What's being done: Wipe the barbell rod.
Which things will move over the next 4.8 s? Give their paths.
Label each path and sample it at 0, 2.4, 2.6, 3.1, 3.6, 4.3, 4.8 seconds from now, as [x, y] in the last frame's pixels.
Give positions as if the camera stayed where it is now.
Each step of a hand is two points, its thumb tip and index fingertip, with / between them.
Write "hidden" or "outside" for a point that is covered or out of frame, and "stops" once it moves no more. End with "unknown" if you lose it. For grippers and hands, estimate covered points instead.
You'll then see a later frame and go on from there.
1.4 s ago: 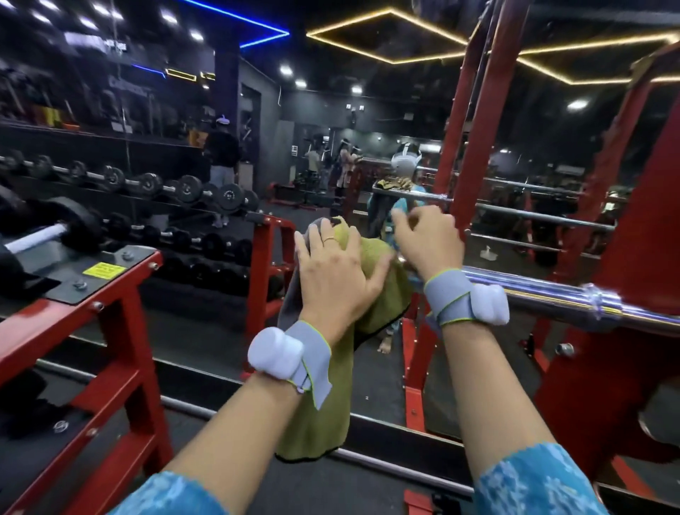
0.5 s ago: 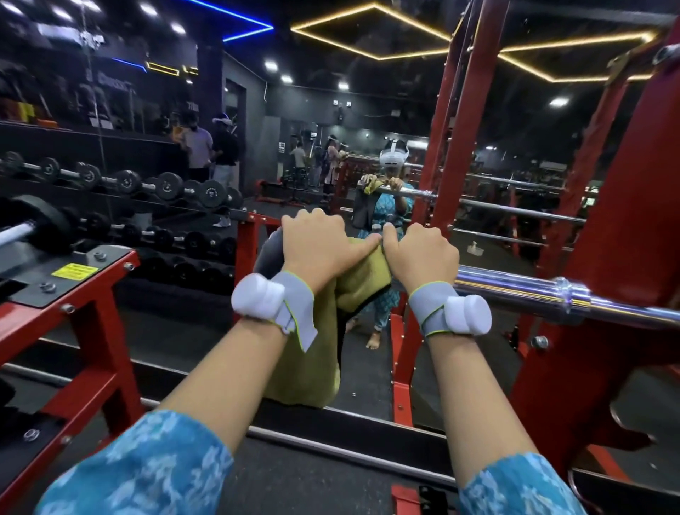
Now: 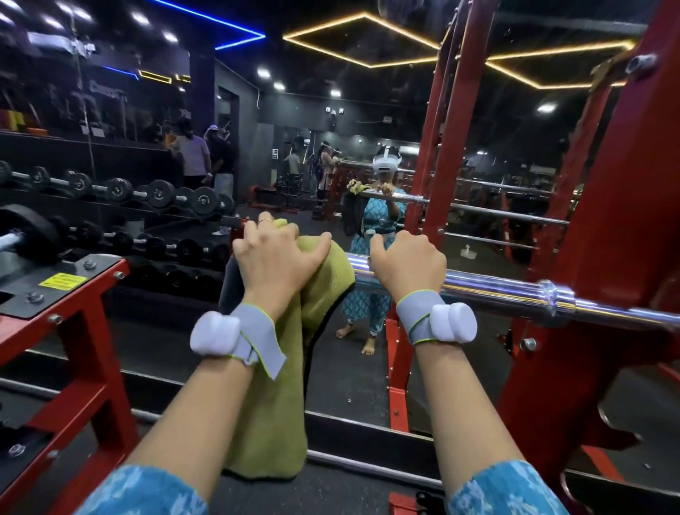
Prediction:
green and gray cleaning cloth: [285, 345] hidden [369, 357] [323, 373] [384, 370] [382, 359] [437, 378]
right hand: [382, 231]/[395, 254] [380, 232]/[393, 252] [382, 234]/[395, 254] [425, 213]/[411, 238] [452, 212]/[445, 227] [348, 261]/[381, 268] [423, 251]/[452, 270]

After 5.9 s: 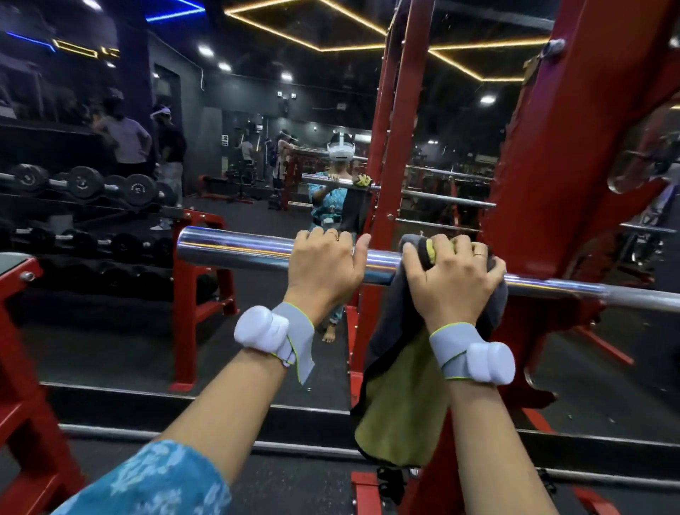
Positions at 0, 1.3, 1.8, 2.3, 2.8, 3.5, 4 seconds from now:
green and gray cleaning cloth: [414, 350] [463, 368] [496, 371] [495, 371] [485, 373] [500, 378] [493, 380]
left hand: [360, 238]/[335, 263] [371, 222]/[347, 240] [463, 289]/[466, 258] [471, 291]/[462, 273] [479, 292]/[468, 274] [464, 294]/[466, 269] [466, 307]/[463, 248]
right hand: [414, 244]/[432, 255] [504, 265]/[508, 261] [530, 272]/[536, 267] [535, 275]/[539, 264] [493, 313]/[502, 284] [531, 271]/[537, 274] [507, 285]/[518, 283]

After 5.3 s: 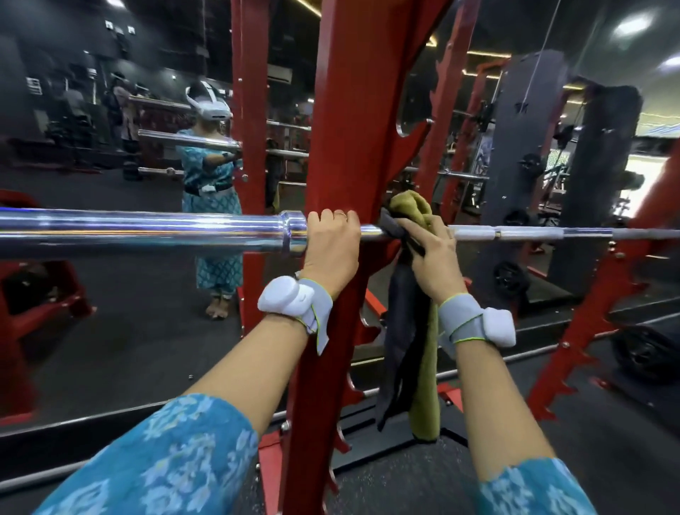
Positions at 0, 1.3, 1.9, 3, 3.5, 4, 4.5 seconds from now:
green and gray cleaning cloth: [410, 313] [443, 313] [485, 302] [493, 300] [504, 302] [500, 308] [510, 305]
left hand: [338, 259]/[347, 241] [430, 236]/[420, 221] [444, 235]/[435, 223] [468, 231]/[455, 223] [467, 235]/[456, 226] [469, 235]/[463, 227] [501, 235]/[500, 222]
right hand: [417, 248]/[398, 220] [466, 243]/[460, 216] [498, 238]/[488, 216] [494, 249]/[492, 212] [511, 256]/[496, 223] [512, 262]/[500, 228] [526, 258]/[517, 229]

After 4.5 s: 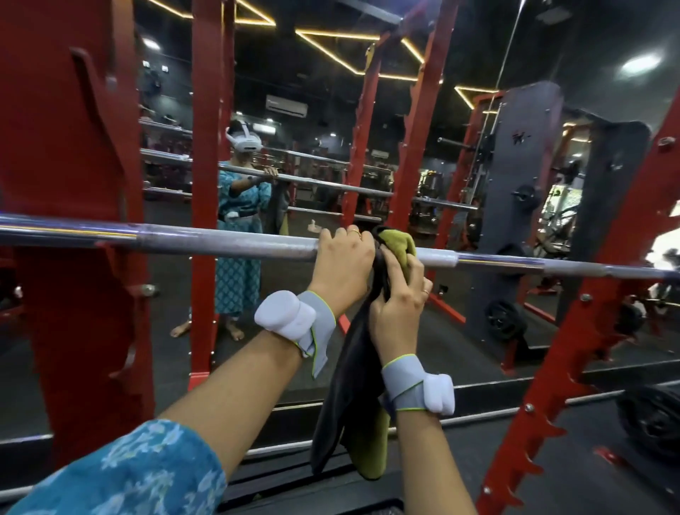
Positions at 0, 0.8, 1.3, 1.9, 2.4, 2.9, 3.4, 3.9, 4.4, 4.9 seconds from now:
green and gray cleaning cloth: [361, 354] [411, 354] [453, 350] [443, 350] [450, 339] [448, 346] [464, 338] [489, 335] [503, 341] [507, 338]
left hand: [359, 255]/[362, 238] [375, 257]/[367, 244] [426, 262]/[421, 247] [431, 254]/[432, 247] [433, 256]/[432, 245] [434, 255]/[433, 247] [458, 260]/[453, 249] [490, 257]/[483, 251] [489, 264]/[477, 254] [486, 266]/[472, 253]
right hand: [388, 289]/[383, 248] [445, 277]/[440, 238] [485, 283]/[483, 246] [487, 280]/[478, 244] [478, 283]/[472, 245] [480, 280]/[461, 245] [493, 281]/[475, 244] [517, 284]/[503, 247] [522, 281]/[511, 247] [522, 289]/[518, 252]

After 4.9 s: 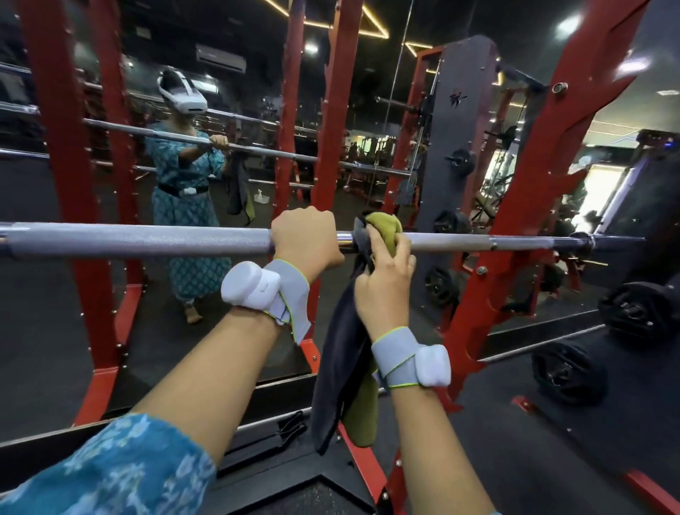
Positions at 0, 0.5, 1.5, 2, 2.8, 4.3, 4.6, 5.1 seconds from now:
green and gray cleaning cloth: [353, 334] [374, 343] [427, 332] [426, 335] [438, 328] [483, 323] stops
left hand: [334, 244]/[320, 228] [331, 249]/[319, 231] [404, 244]/[393, 234] [402, 245]/[394, 236] [400, 246]/[394, 238] [463, 246]/[453, 233] [471, 240]/[455, 235] [467, 243]/[452, 235]
right hand: [374, 272]/[372, 224] [395, 272]/[395, 226] [440, 276]/[438, 232] [446, 275]/[445, 234] [466, 262]/[465, 225] [500, 261]/[494, 225] [492, 268]/[487, 229] [497, 263]/[489, 227]

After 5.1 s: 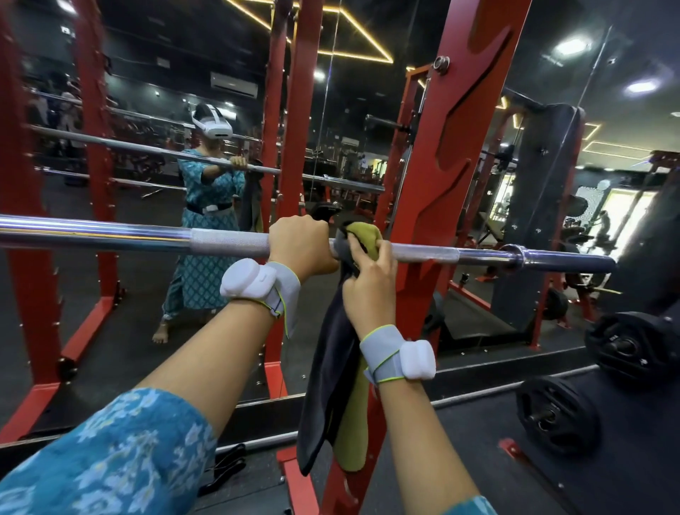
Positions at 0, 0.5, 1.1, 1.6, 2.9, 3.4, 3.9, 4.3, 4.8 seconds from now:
green and gray cleaning cloth: [340, 348] [330, 367] [317, 352] [309, 373] [207, 383] [253, 348] [155, 359] [176, 377] [167, 383]
left hand: [329, 250]/[313, 240] [323, 252]/[313, 242] [321, 255]/[314, 239] [314, 256]/[316, 240] [217, 248]/[220, 240] [193, 249]/[202, 224] [125, 237]/[125, 227] [125, 242]/[122, 228] [123, 239]/[120, 230]
right hand: [361, 275]/[353, 230] [365, 291]/[365, 261] [379, 266]/[351, 260] [359, 262]/[342, 264] [267, 264]/[249, 263] [312, 202]/[290, 202] [128, 217]/[158, 234] [170, 217]/[197, 233] [173, 220]/[198, 224]

